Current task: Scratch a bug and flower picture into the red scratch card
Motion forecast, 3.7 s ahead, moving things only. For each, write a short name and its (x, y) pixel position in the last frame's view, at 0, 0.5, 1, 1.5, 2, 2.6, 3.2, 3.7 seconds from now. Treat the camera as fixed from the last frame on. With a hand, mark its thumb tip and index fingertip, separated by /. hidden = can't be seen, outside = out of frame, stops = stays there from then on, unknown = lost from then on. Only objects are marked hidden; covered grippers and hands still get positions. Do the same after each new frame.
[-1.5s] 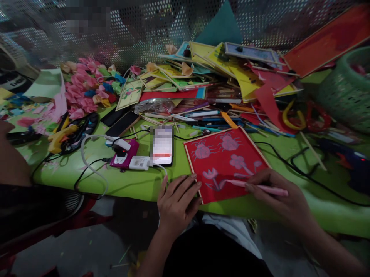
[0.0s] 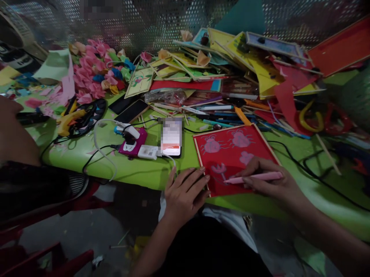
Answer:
pink pen: (254, 178) (255, 180) (254, 180) (251, 180) (247, 179) (244, 178) (247, 179) (251, 181)
right hand: (240, 176)/(245, 180) (241, 178)/(248, 182) (239, 178)/(247, 182) (237, 178)/(242, 181) (235, 180)/(241, 181) (234, 180)/(238, 181) (235, 180)/(241, 182) (238, 180)/(244, 183)

